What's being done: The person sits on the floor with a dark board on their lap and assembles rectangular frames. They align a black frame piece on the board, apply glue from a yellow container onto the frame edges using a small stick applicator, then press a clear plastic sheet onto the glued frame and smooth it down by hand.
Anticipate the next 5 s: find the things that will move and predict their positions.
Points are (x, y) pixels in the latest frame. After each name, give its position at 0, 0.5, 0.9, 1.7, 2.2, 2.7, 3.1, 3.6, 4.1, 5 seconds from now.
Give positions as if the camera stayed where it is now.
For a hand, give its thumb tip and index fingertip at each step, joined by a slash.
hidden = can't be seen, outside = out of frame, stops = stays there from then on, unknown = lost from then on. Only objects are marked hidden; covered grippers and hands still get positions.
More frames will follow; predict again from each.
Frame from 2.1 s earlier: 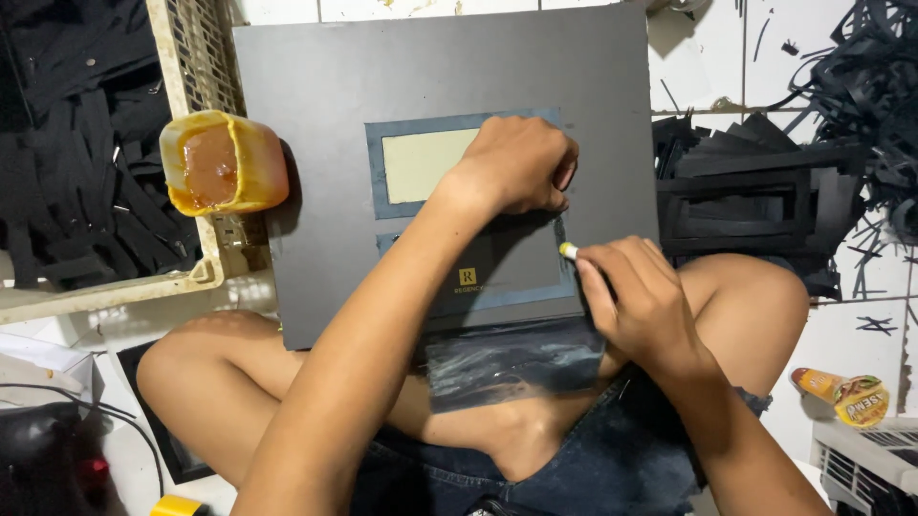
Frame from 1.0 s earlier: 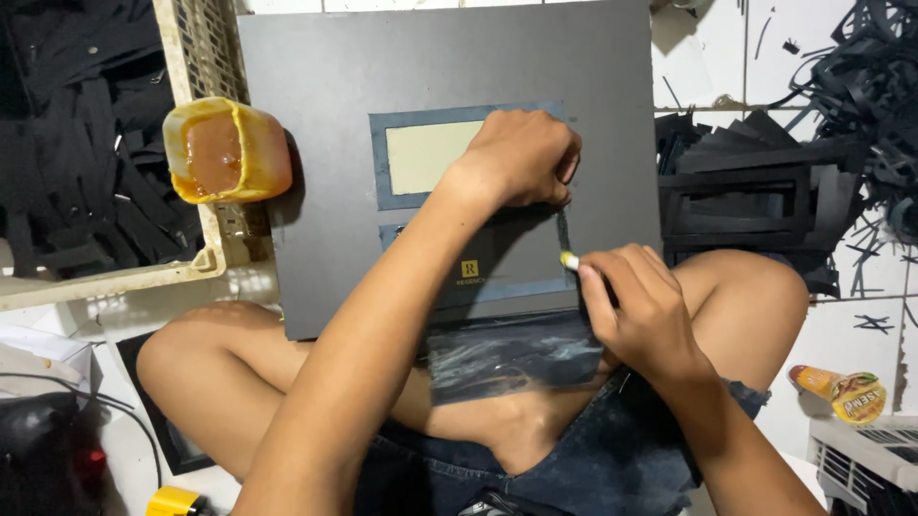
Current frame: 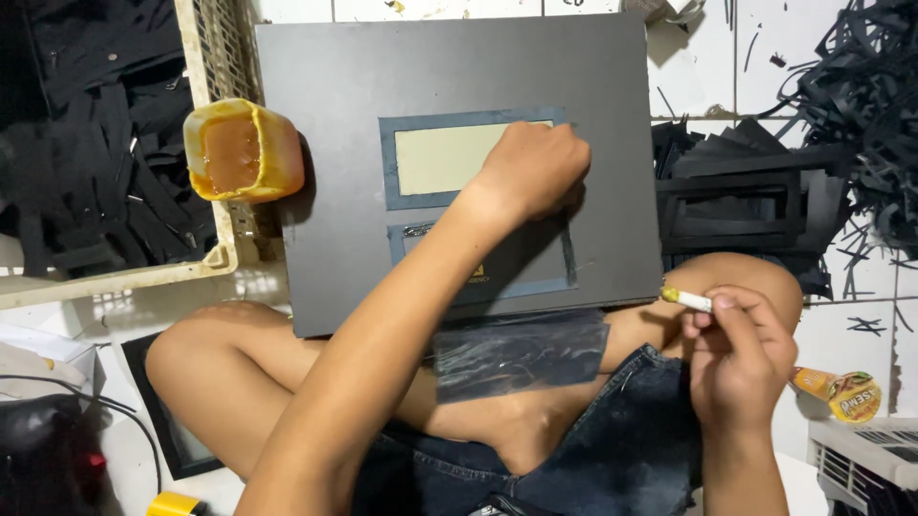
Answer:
small white glue applicator stick: (690, 300) (674, 285) (574, 226) (199, 140) (242, 166) (482, 186) (436, 223) (395, 220) (392, 229) (387, 288)
left hand: (564, 177)/(550, 170) (554, 175)/(584, 162) (355, 240)/(353, 212) (370, 255)/(355, 244) (341, 231)/(348, 214) (339, 228)/(333, 212) (381, 205)/(365, 194) stops
right hand: (724, 303)/(716, 292) (708, 290)/(697, 282) (600, 240)/(598, 217) (195, 137)/(195, 124) (258, 152)/(252, 148) (498, 158)/(487, 178) (452, 221)/(451, 209) (406, 220)/(403, 217) (406, 228)/(401, 229) (395, 282)/(393, 282)

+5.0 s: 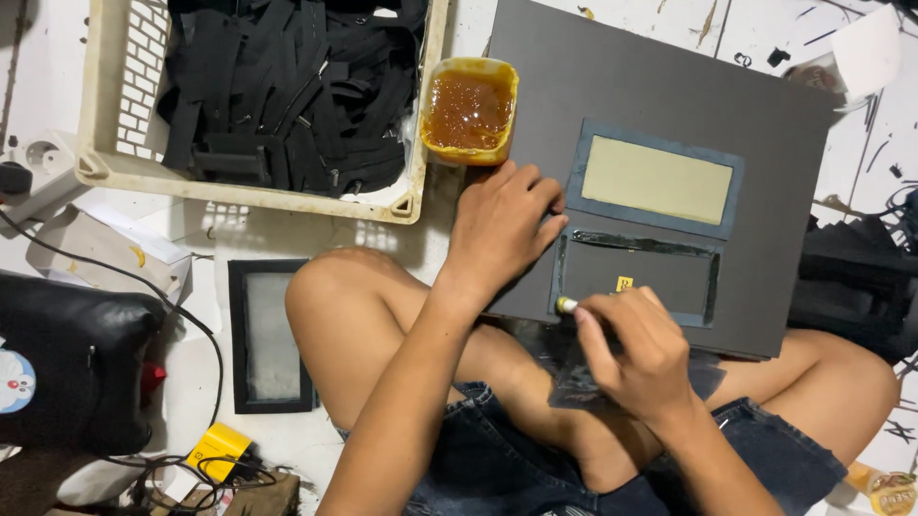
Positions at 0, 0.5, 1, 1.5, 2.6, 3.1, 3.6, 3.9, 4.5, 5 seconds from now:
small white glue applicator stick: (571, 307) (578, 267) (574, 298) (644, 320) (575, 313) (594, 312) (622, 322) (713, 300) (478, 91) (508, 132)
left hand: (561, 222)/(547, 211) (562, 217)/(549, 208) (559, 217)/(550, 207) (566, 216)/(556, 208) (533, 305)/(518, 289) (537, 307)/(525, 290) (540, 307)/(526, 290) (541, 301)/(531, 282) (529, 296)/(519, 279) (528, 298)/(516, 275)
right hand: (582, 304)/(580, 304) (593, 276)/(592, 269) (585, 307)/(578, 300) (652, 322)/(648, 307) (586, 322)/(581, 314) (604, 326)/(602, 317) (632, 332)/(631, 322) (715, 313)/(727, 296) (478, 99)/(480, 72) (519, 129)/(518, 116)

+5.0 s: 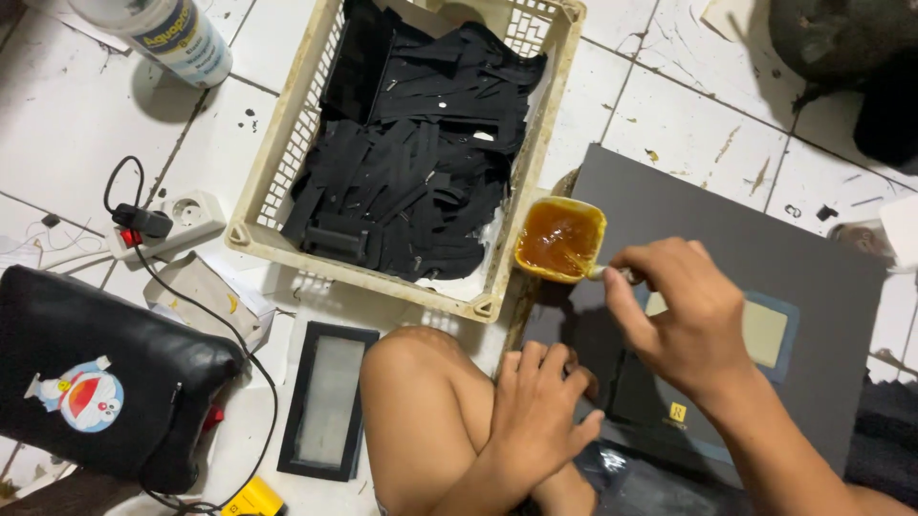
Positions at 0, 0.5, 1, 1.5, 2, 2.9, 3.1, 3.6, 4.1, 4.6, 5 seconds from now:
small white glue applicator stick: (610, 272) (714, 408) (688, 458) (680, 455) (709, 464) (804, 512) (779, 499) (819, 512) (713, 343) (607, 255) (697, 321)
left hand: (596, 411)/(587, 387) (598, 418)/(590, 396) (603, 425)/(595, 403) (605, 427)/(595, 405) (605, 428)/(596, 407) (607, 429)/(600, 410) (607, 429)/(599, 409) (609, 429)/(602, 409) (601, 419)/(596, 396) stops
right hand: (619, 271)/(620, 262) (744, 410)/(733, 399) (690, 466)/(697, 458) (688, 468)/(693, 462) (715, 480)/(719, 474) outside outside/(788, 514) outside (722, 367)/(730, 344) (610, 252)/(614, 245) (727, 313)/(715, 309)

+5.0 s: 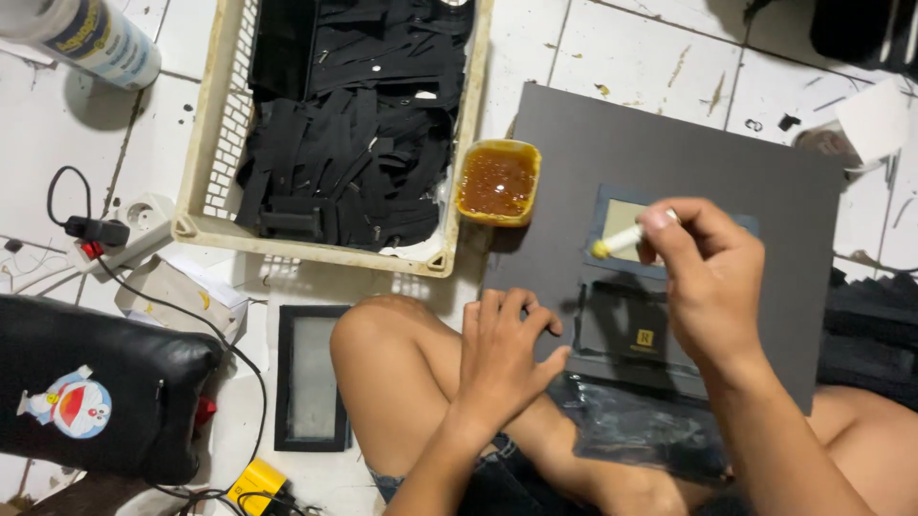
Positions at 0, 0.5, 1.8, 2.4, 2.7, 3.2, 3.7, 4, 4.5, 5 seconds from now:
small white glue applicator stick: (630, 236) (812, 409) (798, 417) (796, 415) (824, 415) (872, 420) (877, 324) (860, 179) (813, 150) (833, 159)
thin black rectangular frame: (654, 327) (654, 327) (656, 346) (662, 350) (669, 347) (665, 335) stops
left hand: (561, 349)/(549, 332) (566, 354)/(556, 333) (580, 364)/(560, 337) (579, 364)/(559, 337) (580, 364)/(559, 337) (578, 361)/(558, 334) (573, 343)/(564, 328) (568, 346)/(568, 339) (563, 316)/(567, 306) (576, 296)/(588, 276)
right hand: (656, 223)/(646, 221) (802, 410)/(799, 399) (768, 424)/(772, 415) (762, 420)/(758, 411) (780, 422)/(775, 413) (841, 437)/(845, 422) (815, 344)/(847, 331) (806, 207)/(814, 191) (772, 174)/(787, 165) (769, 327)/(767, 305)

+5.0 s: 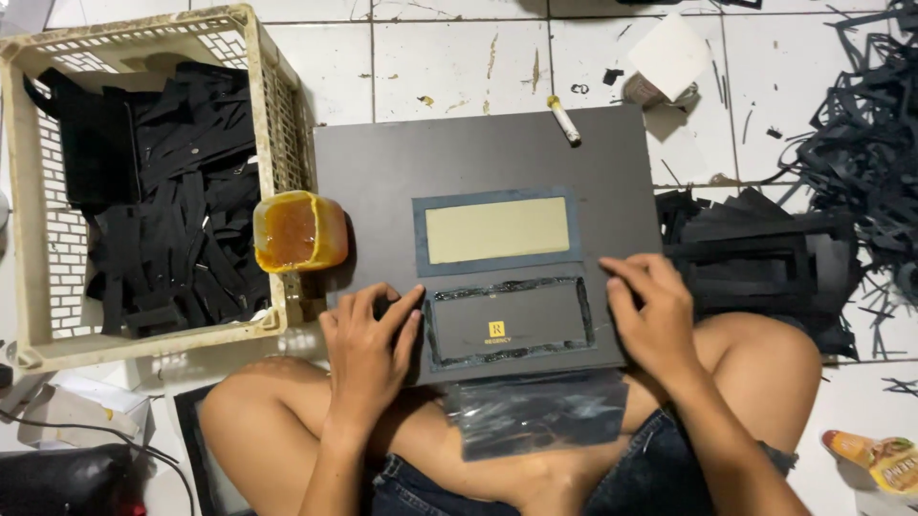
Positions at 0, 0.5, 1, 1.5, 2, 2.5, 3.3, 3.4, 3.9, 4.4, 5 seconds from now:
thin black rectangular frame: (508, 318) (513, 326) (508, 330) (475, 322) (385, 334) (392, 331) (398, 339) (404, 346) (414, 359) (477, 368) (516, 328)
left hand: (417, 314)/(422, 292) (418, 313)/(421, 307) (416, 308)/(416, 304) (386, 310)/(387, 305) (299, 379)/(292, 371) (303, 381)/(298, 380) (303, 391)/(302, 393) (301, 390)/(303, 400) (317, 395)/(320, 411) (405, 395)/(406, 404) (425, 375)/(426, 358)
right hand: (612, 280)/(601, 261) (597, 288)/(580, 270) (594, 296)/(581, 283) (586, 295)/(564, 280) (562, 308)/(534, 282) (555, 302)/(531, 276) (560, 298)/(547, 275) (545, 300)/(534, 270) (571, 367)/(532, 344) (568, 352)/(547, 309) (611, 319)/(599, 308)

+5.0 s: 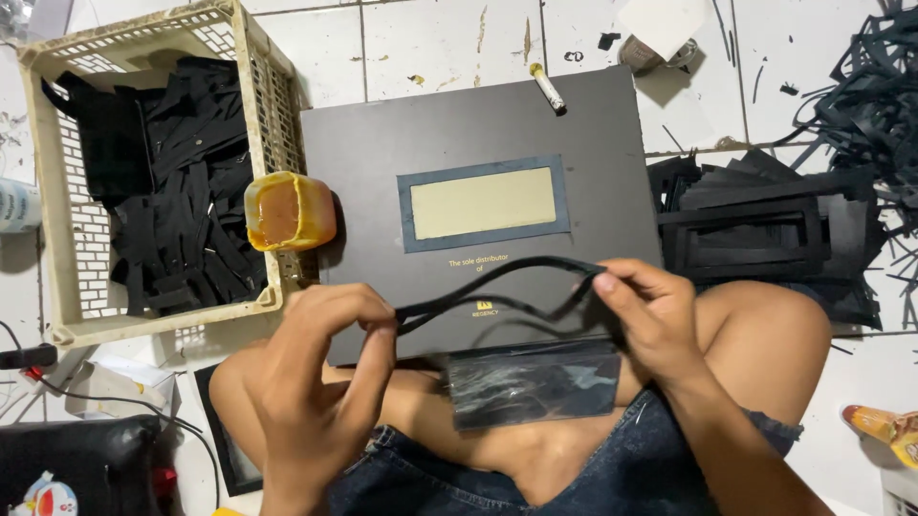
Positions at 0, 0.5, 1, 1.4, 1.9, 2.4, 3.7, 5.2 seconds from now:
left hand: (389, 332)/(384, 313) (396, 284)/(408, 264) (413, 291)/(421, 262) (414, 288)/(419, 257) (412, 288)/(418, 257) (413, 290)/(418, 259) (436, 397)/(428, 379) (567, 387)/(569, 359)
right hand: (602, 286)/(591, 275) (602, 251)/(597, 235) (604, 266)/(596, 218) (600, 268)/(593, 220) (597, 268)/(590, 221) (602, 268)/(591, 223) (653, 361)/(649, 359) (645, 363)/(663, 336)

